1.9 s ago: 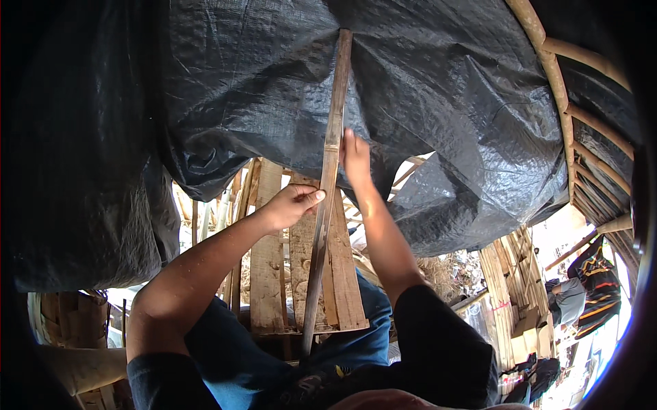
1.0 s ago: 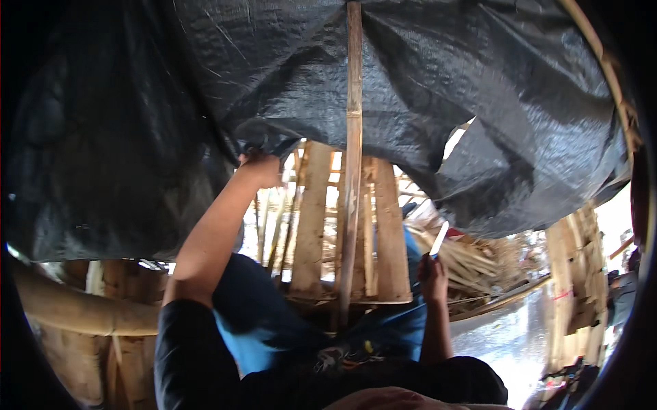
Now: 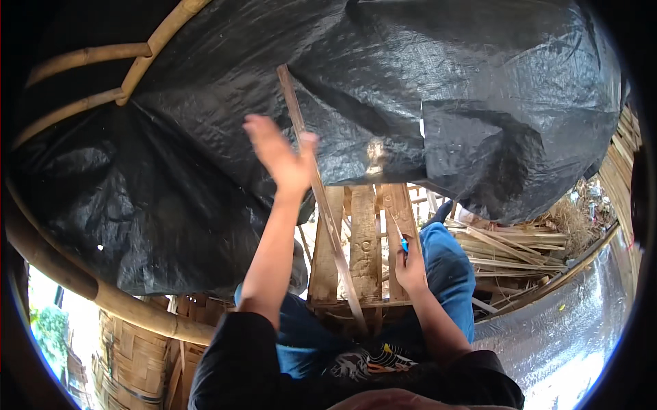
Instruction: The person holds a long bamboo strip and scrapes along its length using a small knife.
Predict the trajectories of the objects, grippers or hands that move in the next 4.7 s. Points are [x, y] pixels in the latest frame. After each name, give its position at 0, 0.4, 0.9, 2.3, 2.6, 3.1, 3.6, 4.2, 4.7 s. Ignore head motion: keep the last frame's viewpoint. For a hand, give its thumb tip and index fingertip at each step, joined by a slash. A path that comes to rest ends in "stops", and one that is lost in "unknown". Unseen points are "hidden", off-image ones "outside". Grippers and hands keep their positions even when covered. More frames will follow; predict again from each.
long bamboo strip: [319, 190] [329, 201] [317, 190] [327, 184] stops
small knife with blue handle: [403, 242] [408, 242] [314, 162] [293, 103] [299, 116] [301, 115] [305, 122] [304, 117] [306, 113]
left hand: [327, 139]/[284, 120] [341, 160]/[305, 138] [315, 182]/[313, 167] [286, 105]/[295, 113] [293, 117]/[299, 123] [294, 114]/[301, 121] [297, 123]/[304, 127] [297, 121]/[302, 125] [299, 117]/[305, 124]
right hand: [403, 246]/[406, 234] [409, 247]/[408, 244] [324, 188]/[327, 174] [321, 187]/[332, 163] [323, 190]/[334, 168] stops

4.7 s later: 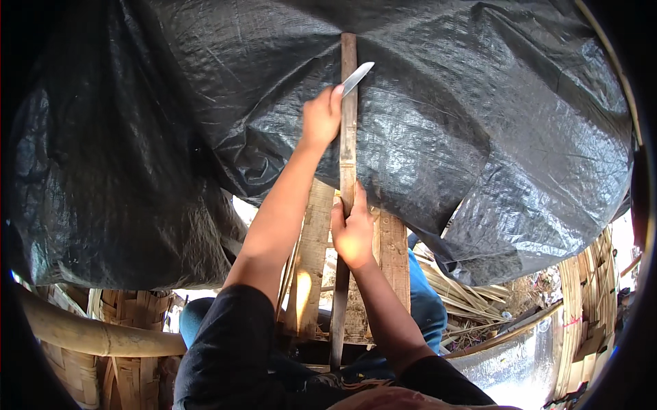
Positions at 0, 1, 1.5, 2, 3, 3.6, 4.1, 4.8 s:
long bamboo strip: [347, 197] [349, 197] [347, 197] [350, 200] [341, 222] [341, 222] [341, 222] [352, 204]
small knife with blue handle: [345, 88] [339, 96] [340, 97] [341, 123] [247, 181] [282, 198] [334, 221] [378, 187]
left hand: [336, 91]/[334, 101] [332, 97]/[333, 108] [332, 101]/[334, 114] [332, 125]/[333, 138] [245, 191]/[240, 181] [236, 229]/[233, 226] [317, 238]/[313, 214] [358, 218]/[352, 213]
right hand: [338, 201]/[359, 180] [339, 202]/[359, 180] [338, 202]/[358, 182] [341, 201]/[363, 180] [215, 335]/[195, 293] [186, 324]/[178, 292] [327, 250]/[317, 232] [379, 194]/[385, 198]

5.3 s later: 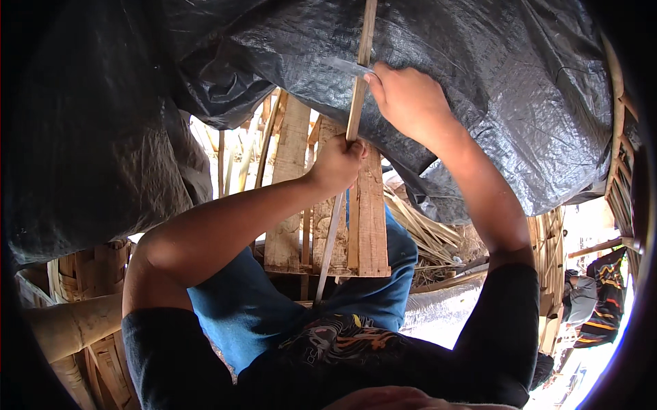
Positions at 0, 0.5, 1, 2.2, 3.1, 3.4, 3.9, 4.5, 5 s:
long bamboo strip: [354, 121] [356, 120] [356, 120] [355, 127] [356, 141] [354, 143] [351, 145] [351, 154] [351, 154]
small knife with blue handle: [366, 73] [372, 77] [370, 87] [365, 108] [375, 92] [373, 98] [367, 104] [371, 104] [367, 128]
left hand: [363, 141]/[364, 158] [361, 143]/[354, 142] [360, 151]/[349, 142] [359, 150]/[352, 143] [355, 173]/[349, 171] [355, 174]/[351, 173] [348, 190]/[339, 194] [344, 102]/[338, 101] [347, 122]/[334, 116]
right hand: [371, 79]/[382, 81] [380, 85]/[392, 88] [381, 88]/[392, 94] [374, 101]/[383, 107] [375, 109]/[387, 119] [373, 118]/[383, 123] [369, 126]/[380, 129] [369, 110]/[383, 110] [369, 129]/[387, 130]

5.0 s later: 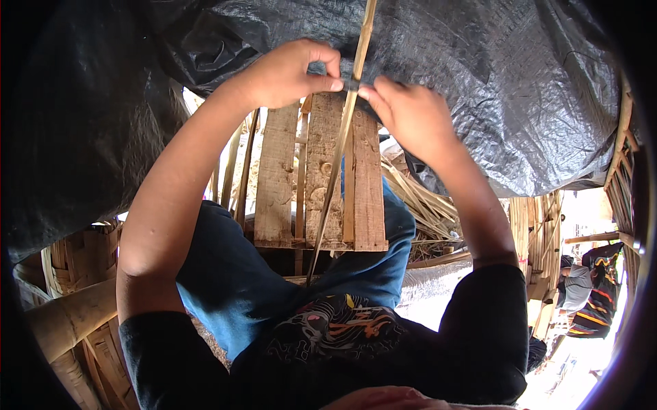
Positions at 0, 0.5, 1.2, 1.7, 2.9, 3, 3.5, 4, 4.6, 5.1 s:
long bamboo strip: [348, 109] [348, 109] [348, 109] [348, 109] [348, 109] [348, 109] [348, 109] [329, 126] [348, 96] [357, 82]
small knife with blue handle: [363, 89] [367, 95] [360, 93] [368, 65] [360, 98] [358, 101] [350, 103] [340, 141] [385, 177] [366, 210]
left hand: [341, 82]/[327, 76] [349, 88]/[333, 82] [340, 89]/[325, 89] [349, 60]/[340, 52] [341, 94]/[330, 91] [340, 99]/[328, 96] [333, 101]/[322, 97] [325, 137]/[314, 130] [341, 63]/[333, 76] [339, 75]/[338, 84]
right hand: [366, 90]/[385, 93] [371, 98]/[390, 101] [362, 97]/[377, 103] [369, 72]/[384, 77] [359, 106]/[378, 107] [357, 111]/[375, 111] [352, 112]/[373, 112] [345, 145]/[364, 140] [383, 186]/[383, 182] [366, 219]/[376, 201]

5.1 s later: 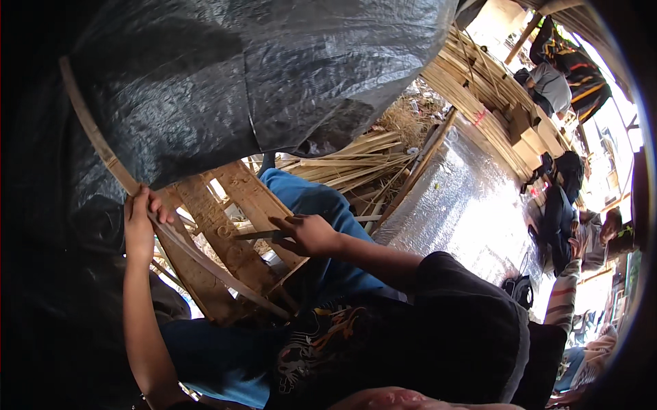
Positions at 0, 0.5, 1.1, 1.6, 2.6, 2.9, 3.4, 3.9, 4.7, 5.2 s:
long bamboo strip: [139, 195] [151, 185] [150, 194] [153, 194] [176, 207] [176, 220] [206, 217] [204, 216] [202, 224] [204, 232]
small knife with blue handle: [275, 235] [257, 238] [244, 275] [249, 272] [264, 262] [263, 257] [266, 254] [271, 268] [281, 280] [292, 277]
left hand: [144, 188]/[151, 192] [155, 170]/[152, 173] [146, 176]/[158, 188] [148, 181]/[161, 190] [171, 192]/[166, 184] [160, 197]/[164, 186] [171, 174]/[184, 166] [169, 170]/[182, 170] [166, 163]/[175, 180] [160, 168]/[171, 185]
right hand: [280, 241]/[277, 219] [260, 248]/[269, 238] [243, 288]/[251, 285] [244, 287]/[250, 285] [255, 284]/[259, 281] [256, 277]/[270, 274] [261, 271]/[274, 275] [274, 263]/[280, 257] [283, 276]/[286, 269] [296, 284]/[301, 274]

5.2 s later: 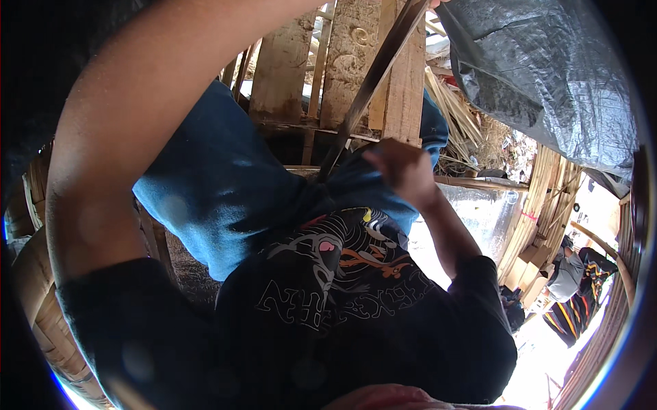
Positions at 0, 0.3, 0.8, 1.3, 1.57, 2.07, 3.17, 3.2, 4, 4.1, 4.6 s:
long bamboo strip: [408, 20] [401, 27] [404, 15] outside outside outside outside outside outside outside outside
small knife with blue handle: [372, 147] [388, 146] [367, 153] [442, 47] outside outside outside outside outside [395, 4] [428, 53]
right hand: [367, 156]/[382, 154] [368, 158]/[380, 156] [359, 162]/[369, 160] [431, 51]/[439, 50] outside outside outside outside [392, 4]/[405, 6] [396, 9]/[409, 10] [438, 52]/[414, 67]

